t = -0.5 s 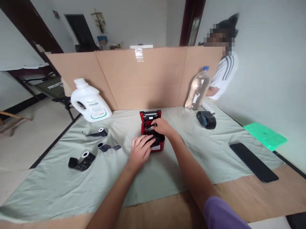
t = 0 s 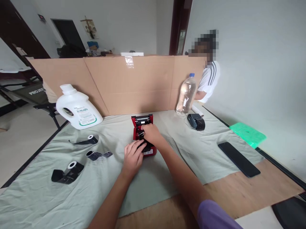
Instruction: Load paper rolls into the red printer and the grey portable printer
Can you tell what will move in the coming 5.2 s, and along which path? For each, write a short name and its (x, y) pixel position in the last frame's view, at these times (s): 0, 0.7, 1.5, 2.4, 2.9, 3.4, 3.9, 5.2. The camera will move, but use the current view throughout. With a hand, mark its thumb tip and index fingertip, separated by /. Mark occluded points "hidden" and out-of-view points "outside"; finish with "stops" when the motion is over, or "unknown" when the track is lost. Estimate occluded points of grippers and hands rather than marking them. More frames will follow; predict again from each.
red and black printer: (145, 136) (145, 136) (141, 142) (145, 140) (145, 141) (146, 141) (146, 140) (142, 134)
black paper roll with white core: (92, 139) (92, 139) (92, 139) (82, 138) (71, 153) (74, 155) (78, 156) (86, 153)
left hand: (140, 151)/(147, 144) (141, 150)/(147, 146) (141, 152)/(145, 146) (83, 139)/(86, 136) (73, 144)/(69, 146) (79, 146)/(72, 150) (86, 150)/(78, 153) (135, 138)/(134, 125)
right hand: (146, 132)/(142, 130) (148, 125)/(150, 129) (155, 134)/(154, 126) (154, 134)/(153, 129) stops

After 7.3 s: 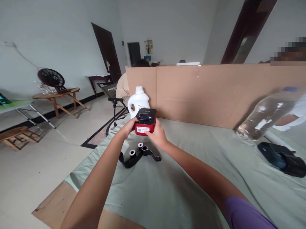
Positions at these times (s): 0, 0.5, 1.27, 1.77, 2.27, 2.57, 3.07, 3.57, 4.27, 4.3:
red and black printer: (145, 122) (138, 127) stops
grey portable printer: (280, 158) (280, 158) (280, 158) (280, 158) (280, 158) (280, 158) (274, 156) (222, 156) (200, 162) (201, 162)
left hand: (138, 120)/(140, 121) (132, 127)/(135, 124) (136, 123)/(136, 122) (132, 122)/(130, 117) (130, 125)/(127, 122) (186, 163)/(189, 160) (229, 207)/(228, 188) (235, 218)/(233, 198) outside/(243, 218) outside/(243, 217)
right hand: (146, 131)/(153, 117) (141, 135)/(144, 122) (146, 112)/(147, 108) (145, 123)/(150, 120) unknown

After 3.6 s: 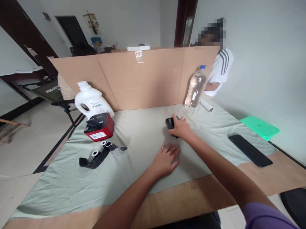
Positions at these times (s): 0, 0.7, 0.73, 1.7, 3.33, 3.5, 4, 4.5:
grey portable printer: (173, 127) (158, 136) stops
left hand: (179, 162)/(180, 150) (182, 172)/(183, 159) (182, 172)/(183, 159) (182, 173)/(184, 159) (144, 124)/(149, 116) (144, 124)/(150, 117) (145, 125)/(150, 118) (147, 135)/(148, 128)
right hand: (169, 131)/(174, 115) (163, 132)/(168, 125) (167, 132)/(171, 126) unknown

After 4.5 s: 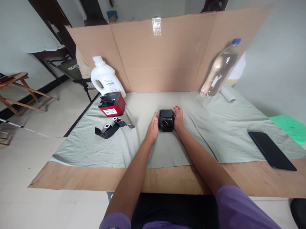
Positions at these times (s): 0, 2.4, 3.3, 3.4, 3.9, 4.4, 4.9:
black paper roll with white core: hidden hidden (167, 114) (167, 113) (162, 105) (107, 133) (110, 135)
left hand: (156, 117)/(157, 111) (151, 115)/(158, 115) (163, 111)/(166, 110) (165, 115)/(168, 113) (158, 110)/(161, 103) (111, 137)/(105, 132) (108, 125)/(106, 119)

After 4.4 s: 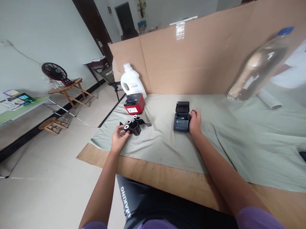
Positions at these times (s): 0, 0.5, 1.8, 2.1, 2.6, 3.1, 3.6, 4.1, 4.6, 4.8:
black paper roll with white core: (136, 118) (136, 118) (171, 117) (175, 114) (181, 116) stops
left hand: (130, 132)/(127, 127) (130, 121)/(128, 116) (172, 118)/(167, 111) (174, 122)/(170, 115) (184, 131)/(181, 121) (183, 131)/(181, 121) (184, 131)/(186, 125) (185, 132)/(189, 129) stops
right hand: (193, 111)/(191, 110) (193, 111)/(191, 110) (175, 119)/(170, 116) (180, 113)/(174, 112) (184, 114)/(179, 113) (185, 115)/(181, 113) (186, 113)/(189, 107) (184, 117)/(185, 111) (185, 115)/(185, 111) (184, 111)/(185, 109)

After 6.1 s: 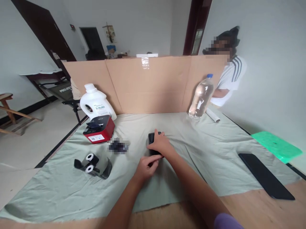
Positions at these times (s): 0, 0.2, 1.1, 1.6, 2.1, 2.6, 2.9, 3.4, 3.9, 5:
red and black printer: (99, 130) (99, 130) (99, 130) (99, 130) (100, 125) (154, 133) (158, 140) (158, 142) stops
grey portable printer: (154, 142) (165, 132) (207, 125) stops
left hand: (157, 160)/(162, 157) (154, 157)/(159, 154) (144, 154)/(148, 151) (83, 129)/(83, 128) (89, 125)/(90, 121) (144, 137)/(141, 127) (149, 147)/(145, 135) stops
right hand: (147, 147)/(155, 132) (161, 134)/(167, 123) (201, 119)/(215, 109) (116, 138)/(120, 125) unknown

